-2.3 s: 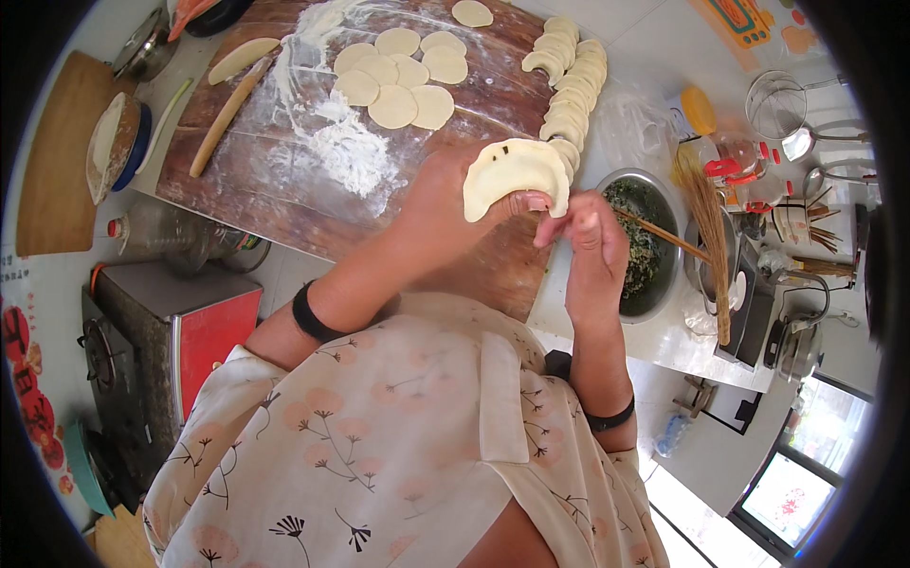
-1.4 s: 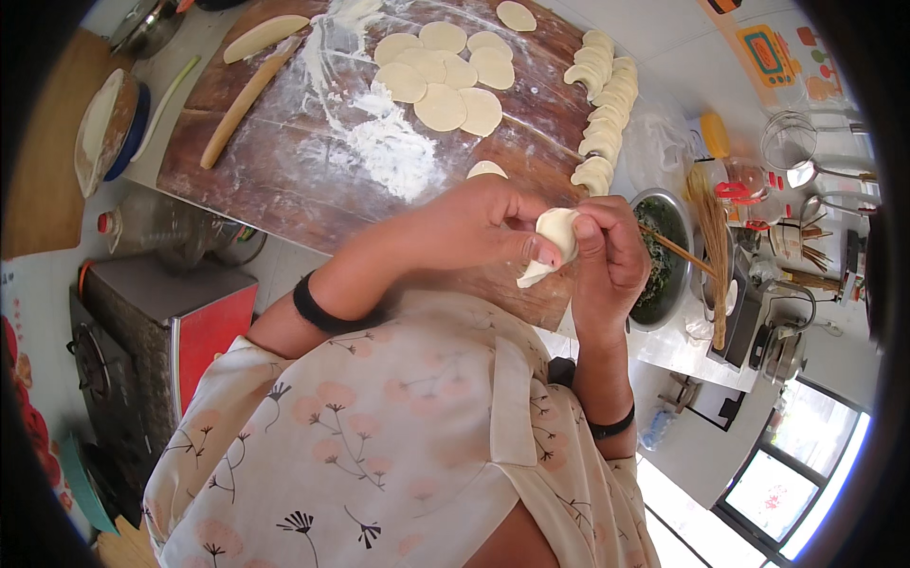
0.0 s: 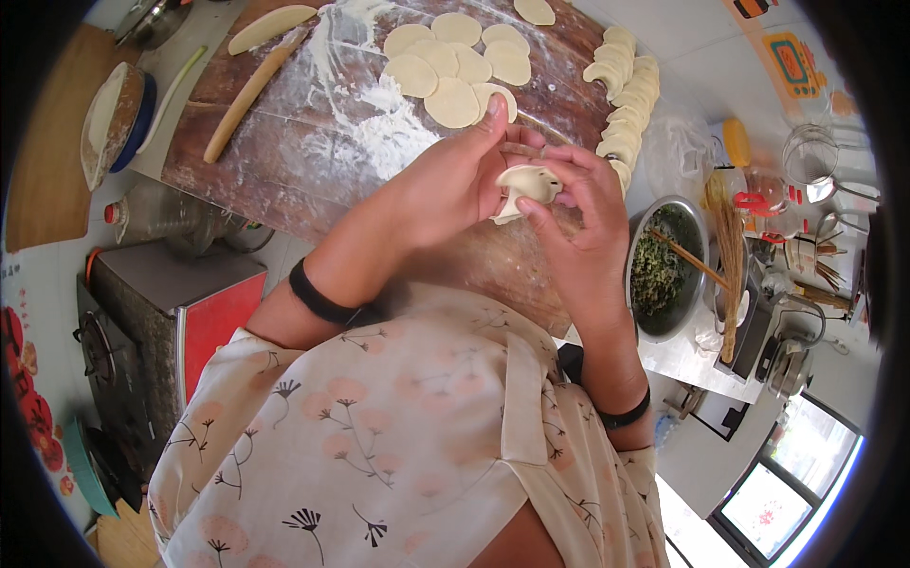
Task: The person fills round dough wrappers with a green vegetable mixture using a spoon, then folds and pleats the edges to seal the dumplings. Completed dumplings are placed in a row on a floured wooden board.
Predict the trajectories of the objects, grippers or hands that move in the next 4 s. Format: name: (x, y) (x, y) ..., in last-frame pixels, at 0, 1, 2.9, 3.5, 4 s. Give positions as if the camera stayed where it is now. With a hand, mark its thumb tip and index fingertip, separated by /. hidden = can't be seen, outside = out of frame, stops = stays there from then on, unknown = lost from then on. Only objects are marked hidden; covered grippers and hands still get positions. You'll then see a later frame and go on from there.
crescent dumpling: (526, 186) (499, 145) (594, 100) stops
left hand: (495, 93)/(555, 143) (507, 138)/(518, 134) (577, 93)/(586, 84) stops
right hand: (527, 206)/(539, 162) (523, 162)/(529, 122) (627, 336)/(634, 324) stops

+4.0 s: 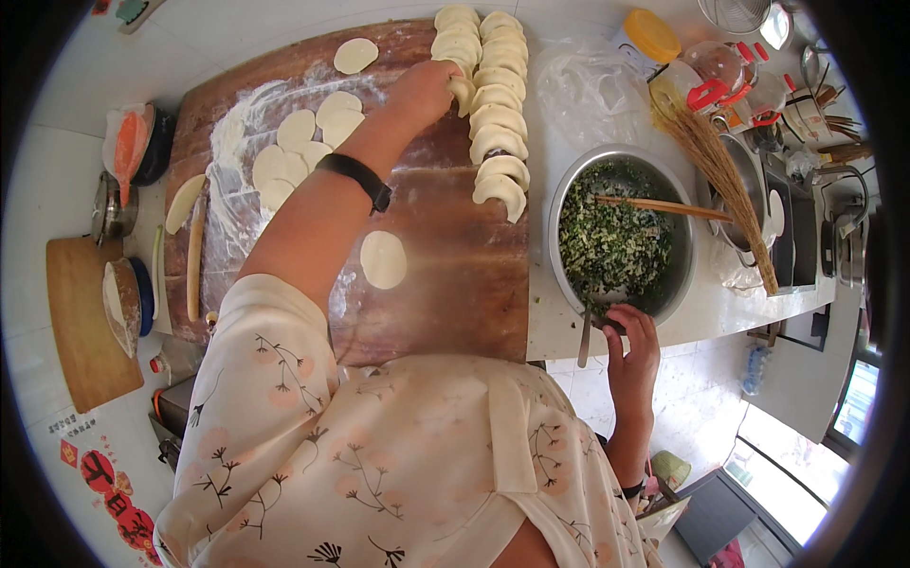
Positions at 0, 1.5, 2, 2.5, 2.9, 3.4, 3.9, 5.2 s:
round dough wrapper: (382, 260) (390, 264) (387, 269) (423, 257) (466, 233) (406, 226) (551, 254) (653, 248)
metal spoon: (586, 332) (634, 298) (635, 312) (628, 297) (630, 312) (641, 297) (679, 301) (649, 302)
left hand: (448, 94)/(455, 79) (382, 264)/(391, 232) (378, 264)/(374, 244) (417, 247)/(437, 225) (461, 225)/(472, 204) (403, 216)/(422, 197) (548, 244)/(563, 234) (641, 242)/(654, 234)
right hand: (612, 329)/(615, 316) (656, 294)/(646, 285) (643, 307)/(634, 299) (649, 301)/(642, 292) (633, 302)/(621, 294) (672, 298)/(655, 289) (705, 315)/(693, 300) (611, 343)/(615, 337)

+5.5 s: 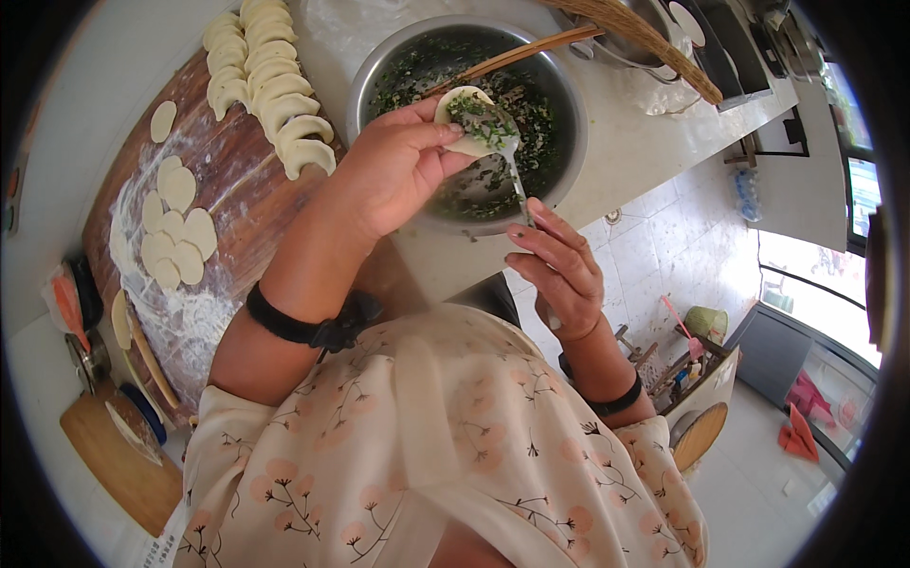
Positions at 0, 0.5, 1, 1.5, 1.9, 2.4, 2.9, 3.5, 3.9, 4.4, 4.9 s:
round dough wrapper: (472, 119) (469, 113) (465, 115) (461, 116) (482, 139) (484, 141) (483, 160) (487, 169) (481, 151) (439, 97) (464, 87)
metal spoon: (519, 190) (569, 173) (597, 163) (602, 167) (582, 162) (587, 163) (583, 157) (576, 152) (582, 149) (570, 166) (453, 231)
left hand: (454, 125)/(476, 101) (467, 115)/(475, 88) (465, 123)/(478, 91) (458, 124)/(470, 92) (468, 124)/(489, 104) (466, 148)/(492, 112) (457, 158)/(501, 116) (466, 165)/(509, 126) (452, 161)/(499, 112) (423, 142)/(456, 68) (488, 133)/(485, 55)
right hand: (520, 260)/(519, 255) (601, 234)/(587, 230) (609, 234)/(606, 231) (635, 232)/(631, 222) (676, 205)/(651, 185) (690, 196)/(662, 182) (696, 195)/(662, 179) (683, 179)/(649, 168) (688, 188)/(657, 176) (608, 194)/(600, 193) (471, 248)/(462, 238)

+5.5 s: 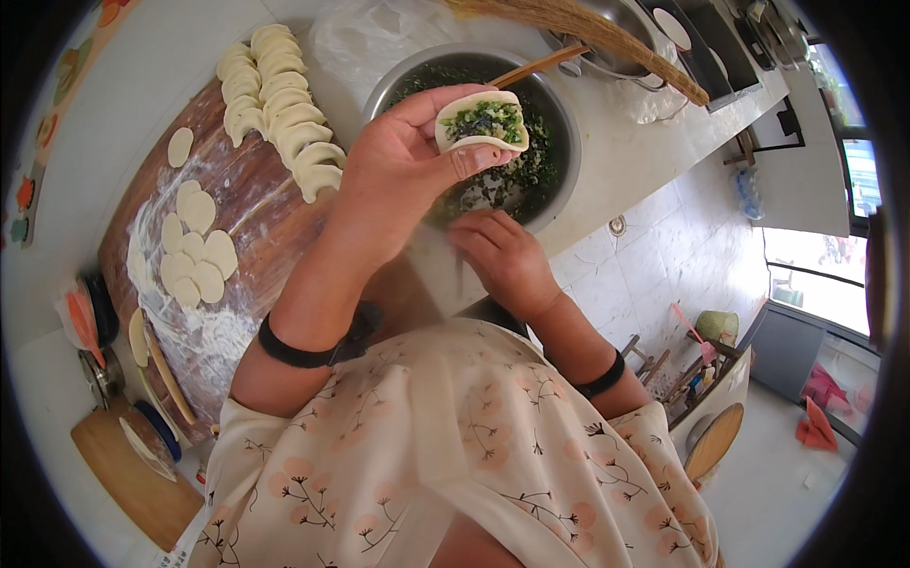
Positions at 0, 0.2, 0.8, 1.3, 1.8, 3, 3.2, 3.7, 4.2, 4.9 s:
round dough wrapper: (482, 122) (480, 126) (481, 139) (482, 134) (479, 129) (510, 138) (510, 140) stops
left hand: (499, 147)/(492, 92) (497, 151)/(491, 98) (492, 160)/(499, 116) (485, 148)/(492, 109) (485, 137)/(489, 104) (501, 151)/(503, 117) stops
right hand: (468, 250)/(459, 236) (494, 234)/(488, 215) (498, 169)/(502, 141) (517, 159)/(532, 145) (552, 146)/(548, 124) (534, 139)/(541, 131) (532, 139)/(541, 130) (523, 138)/(539, 127) (523, 140)/(533, 130) (535, 137)/(547, 129)

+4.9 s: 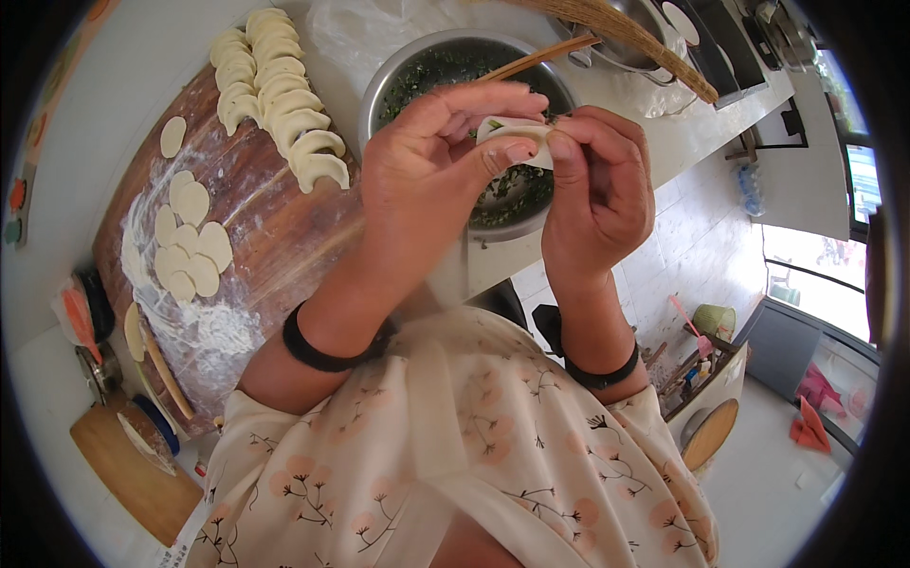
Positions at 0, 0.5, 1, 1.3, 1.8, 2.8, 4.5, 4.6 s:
round dough wrapper: (520, 141) (534, 145) (529, 150) (526, 148) (519, 145) (492, 137) (502, 150) (501, 151)
left hand: (516, 142)/(517, 117) (507, 146)/(499, 122) (511, 138)/(521, 122) (504, 132)/(516, 110) (476, 135)/(482, 127) (478, 148)/(493, 100) (488, 151)/(497, 121) (487, 152)/(496, 123)
right hand: (548, 132)/(561, 124) (560, 135)/(569, 127) (549, 135)/(560, 126) (550, 131)/(560, 122) (560, 130)/(565, 120) (518, 155)/(537, 131) stops

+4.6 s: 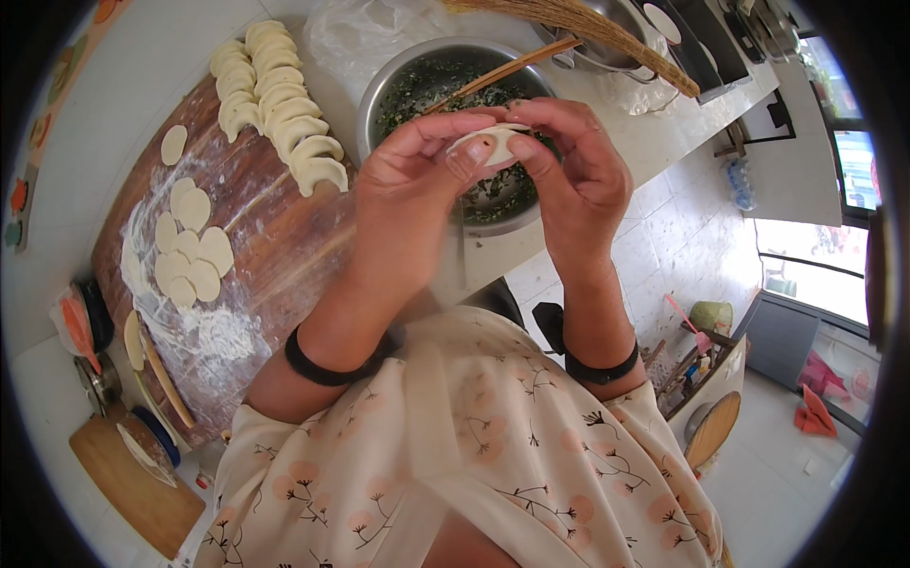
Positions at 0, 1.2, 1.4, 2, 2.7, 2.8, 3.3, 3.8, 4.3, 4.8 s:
round dough wrapper: (492, 143) (451, 173) (409, 190) (431, 198) (501, 187) (492, 177) (498, 163) (486, 169) (487, 175) (481, 180)
left hand: (480, 144)/(487, 117) (461, 194)/(450, 144) (413, 208)/(402, 160) (442, 234)/(416, 159) (509, 217)/(477, 149) (504, 212)/(469, 138) (516, 198)/(489, 124) (514, 202)/(484, 123) (520, 201)/(495, 125) (514, 196)/(494, 124)
right hand: (509, 141)/(524, 123) (513, 167)/(535, 137) (535, 142)/(528, 117) (493, 191)/(500, 164) (604, 163)/(568, 148) (605, 158)/(556, 134) (579, 136)/(550, 124) (543, 139)/(534, 133) (540, 144)/(529, 136) (512, 154)/(510, 143)

